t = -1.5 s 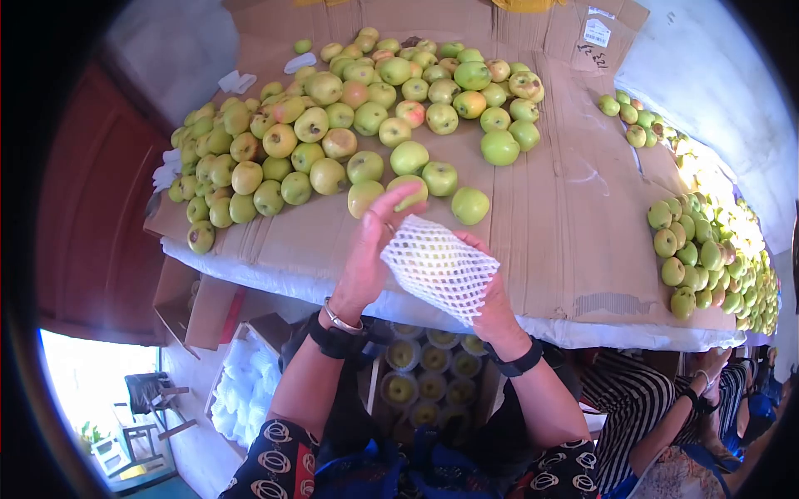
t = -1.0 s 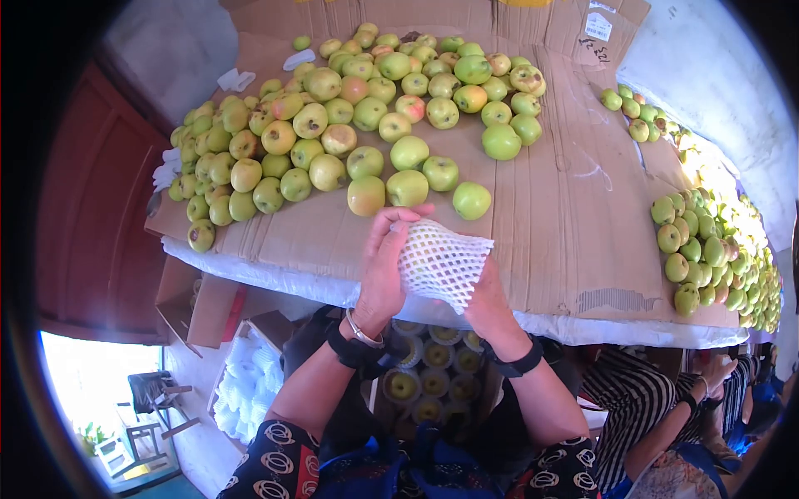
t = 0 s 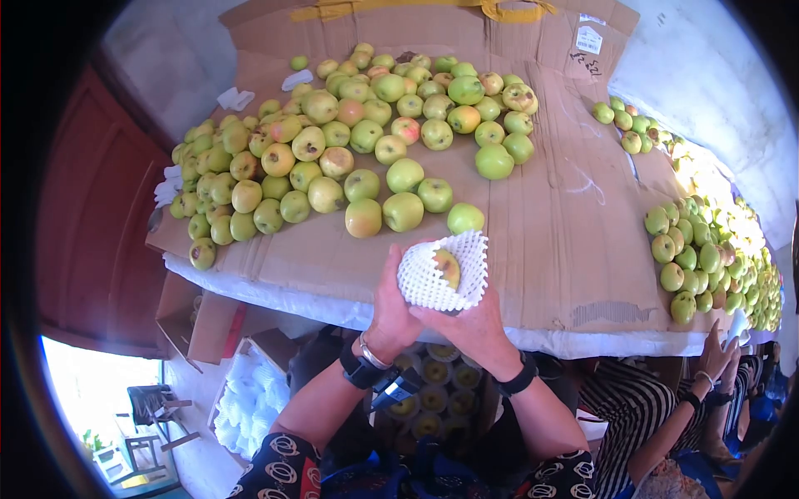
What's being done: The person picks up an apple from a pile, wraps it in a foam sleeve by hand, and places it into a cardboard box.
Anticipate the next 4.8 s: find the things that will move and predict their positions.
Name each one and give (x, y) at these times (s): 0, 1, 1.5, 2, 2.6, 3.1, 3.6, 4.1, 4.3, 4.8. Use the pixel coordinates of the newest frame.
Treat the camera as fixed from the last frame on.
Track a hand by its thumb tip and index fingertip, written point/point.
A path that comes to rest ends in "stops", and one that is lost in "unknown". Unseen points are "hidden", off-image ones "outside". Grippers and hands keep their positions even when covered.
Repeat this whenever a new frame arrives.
yellow-green apple with red blush: (441, 271) (423, 279) (435, 285) (434, 289) (438, 309) (413, 277) (421, 284) (418, 273) (410, 267) (418, 270)
white foam net sleeve: (442, 273) (429, 283) (443, 285) (438, 290) (435, 305) (414, 284) (421, 293) (420, 283) (409, 276) (414, 278)
left hand: (395, 249)/(434, 243) (383, 246)/(422, 238) (412, 254)/(429, 245) (426, 267)/(437, 263) (432, 279)/(453, 256) (382, 252)/(429, 249) (391, 257)/(432, 260) (395, 253)/(439, 251) (381, 249)/(427, 242) (383, 252)/(413, 250)
right hand: (416, 315)/(439, 261) (475, 299)/(500, 235) (464, 298)/(469, 268) (441, 306)/(453, 260) (456, 292)/(459, 273) (462, 285)/(458, 261) (459, 304)/(450, 266) (460, 300)/(468, 285) (446, 304)/(456, 287) (433, 309)/(446, 281)

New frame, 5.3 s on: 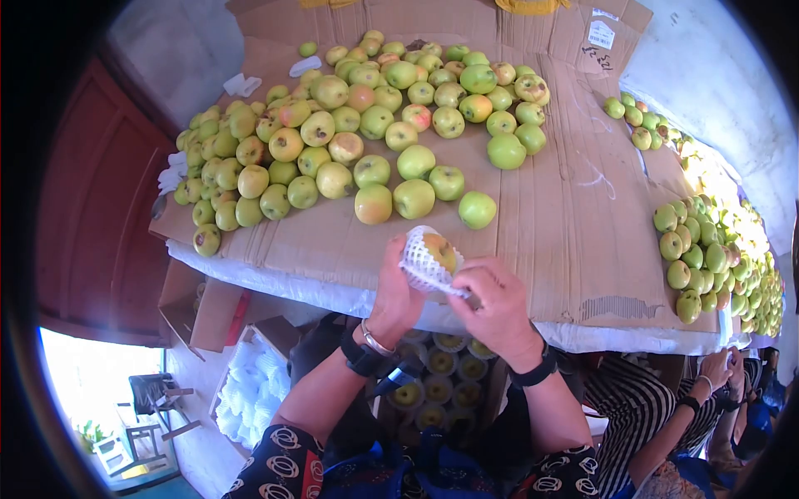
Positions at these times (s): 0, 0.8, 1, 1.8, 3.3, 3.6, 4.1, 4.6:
yellow-green apple with red blush: (434, 257) (456, 263) (469, 262) (453, 259) (465, 262) (464, 264) (466, 266) (460, 272)
white foam net sleeve: (431, 263) (449, 264) (460, 263) (451, 259) (455, 254) (457, 256) (459, 257) (450, 259)
left hand: (402, 238)/(427, 233) (414, 248)/(440, 228) (427, 241)/(450, 226) (439, 249)/(437, 226) (448, 256)/(452, 234) (449, 259)/(451, 234) (452, 262)/(459, 239) (434, 254)/(458, 248)
right hand: (449, 294)/(461, 283) (423, 302)/(469, 228) (438, 295)/(477, 238) (431, 311)/(498, 215) (444, 293)/(480, 225) (441, 293)/(477, 226) (439, 292)/(486, 221) (440, 301)/(471, 234)

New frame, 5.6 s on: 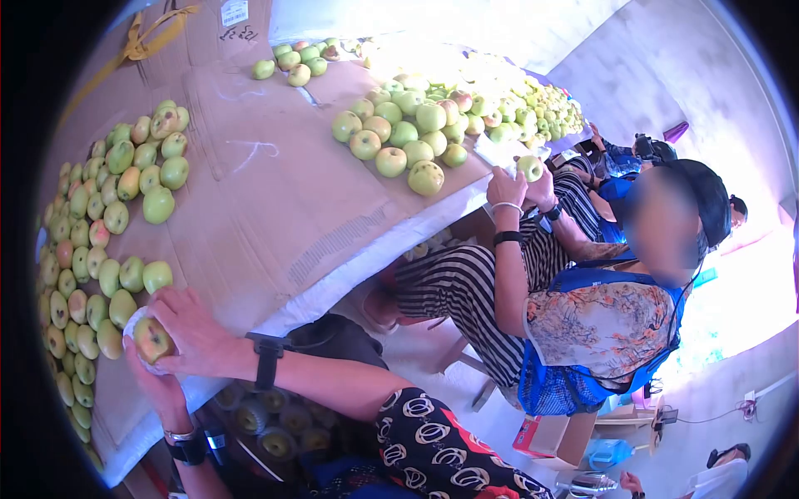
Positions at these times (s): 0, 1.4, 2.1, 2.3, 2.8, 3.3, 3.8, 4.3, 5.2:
yellow-green apple with red blush: (152, 339) (153, 339) (156, 335) (161, 338) (170, 348) (171, 348) (172, 362) (247, 418) (262, 405)
white foam net sleeve: (146, 339) (148, 337) (151, 333) (155, 337) (165, 346) (171, 348) (170, 361) (247, 418) (262, 405)
left hand: (125, 341)/(138, 320) (126, 335)/(143, 312) (134, 330)/(142, 311) (140, 330)/(149, 312) (167, 345)/(171, 324) (145, 338)/(162, 314) (141, 350)/(154, 326) (105, 357)/(121, 334) (111, 350)/(124, 329)
right hand: (170, 368)/(153, 310) (167, 365)/(162, 308) (170, 363)/(162, 302) (174, 367)/(164, 287) (178, 366)/(171, 326) (185, 295)/(187, 273) (176, 365)/(170, 348) (251, 413)/(253, 409) (264, 407)/(269, 399)

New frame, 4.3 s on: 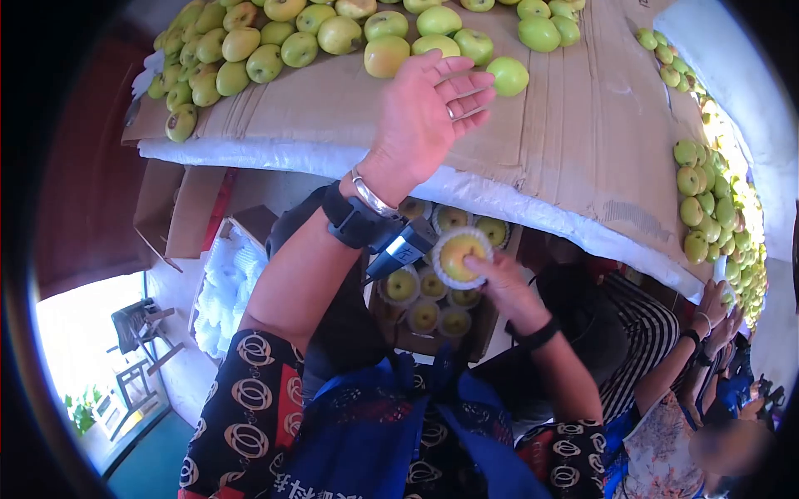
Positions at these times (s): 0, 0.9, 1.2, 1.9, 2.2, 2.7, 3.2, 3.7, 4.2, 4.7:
yellow-green apple with red blush: (463, 257) (440, 251) (443, 253) (442, 255) stops
white foam net sleeve: (463, 257) (440, 251) (443, 253) (442, 255) stops
left hand: (430, 51)/(471, 65) (443, 58)/(474, 66) (445, 59)/(476, 68) (455, 62)/(481, 70) (446, 57)/(471, 64) (522, 145)/(526, 140) (444, 80)/(446, 70) (204, 193)/(206, 178) (255, 175)/(253, 162) (275, 168)/(270, 151)
right hand: (471, 257)/(462, 253) (440, 254)/(443, 252) (441, 255)/(447, 253) (438, 257)/(456, 252) (452, 258)/(462, 257) (499, 279)/(479, 254) (635, 166)/(582, 140) (660, 159)/(624, 138) (652, 144)/(622, 123) (650, 147)/(619, 129)

